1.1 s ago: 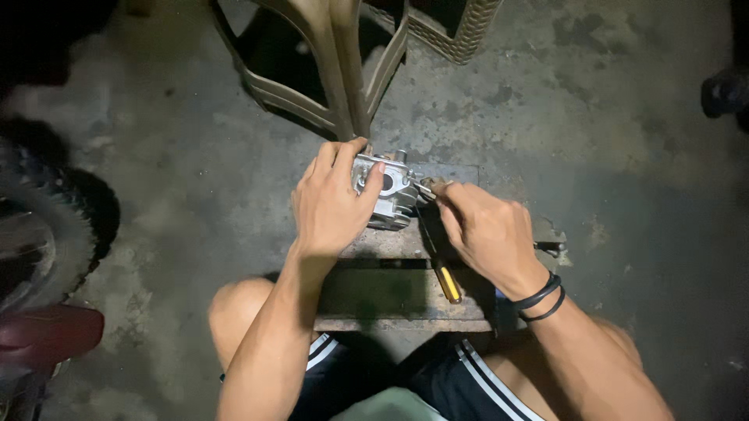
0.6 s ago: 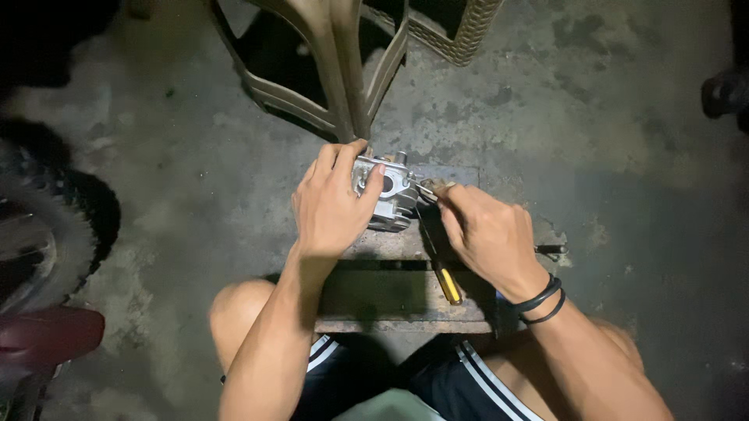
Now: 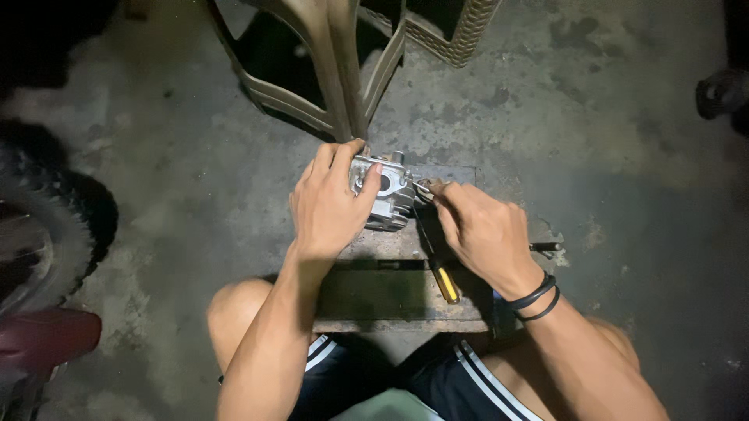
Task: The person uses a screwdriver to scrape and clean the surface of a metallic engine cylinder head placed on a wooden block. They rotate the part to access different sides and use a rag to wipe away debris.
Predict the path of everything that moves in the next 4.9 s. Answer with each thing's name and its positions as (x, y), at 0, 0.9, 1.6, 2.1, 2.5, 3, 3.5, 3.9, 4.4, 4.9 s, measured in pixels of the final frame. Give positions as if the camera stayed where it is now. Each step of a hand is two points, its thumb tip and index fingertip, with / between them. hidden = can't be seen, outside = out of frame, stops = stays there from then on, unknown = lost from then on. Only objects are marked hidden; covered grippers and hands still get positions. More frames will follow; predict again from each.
metal T-handle socket wrench: (472, 215) (477, 213) (471, 216) (469, 213) (471, 193) (460, 190) (442, 199) (448, 204) stops
yellow and black handled screwdriver: (434, 258) (434, 258) (434, 258) (434, 258) (434, 258) (434, 258) (434, 258) (433, 254) (473, 200) (471, 202)
right hand: (442, 204)/(441, 206) (452, 194)/(447, 193) (446, 198)/(440, 197) (453, 191)/(442, 177) (477, 177)/(469, 169) (460, 188)/(459, 180) (442, 206)/(450, 186) (430, 266)/(445, 243) (494, 223)/(487, 213) (506, 223)/(484, 220)

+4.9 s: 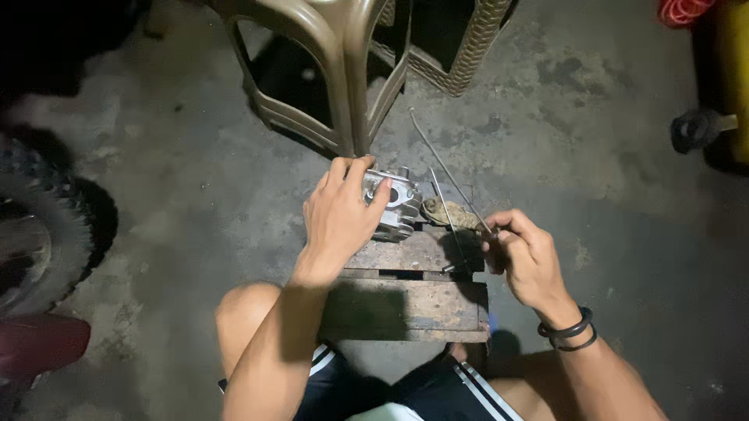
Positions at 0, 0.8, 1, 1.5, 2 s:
yellow and black handled screwdriver: (474, 213) (534, 341) (538, 343) (534, 356) (538, 367)
right hand: (503, 236)/(483, 232) (543, 333)/(511, 309) (548, 334)/(517, 315) (538, 334)/(507, 313) (536, 333)/(510, 317)

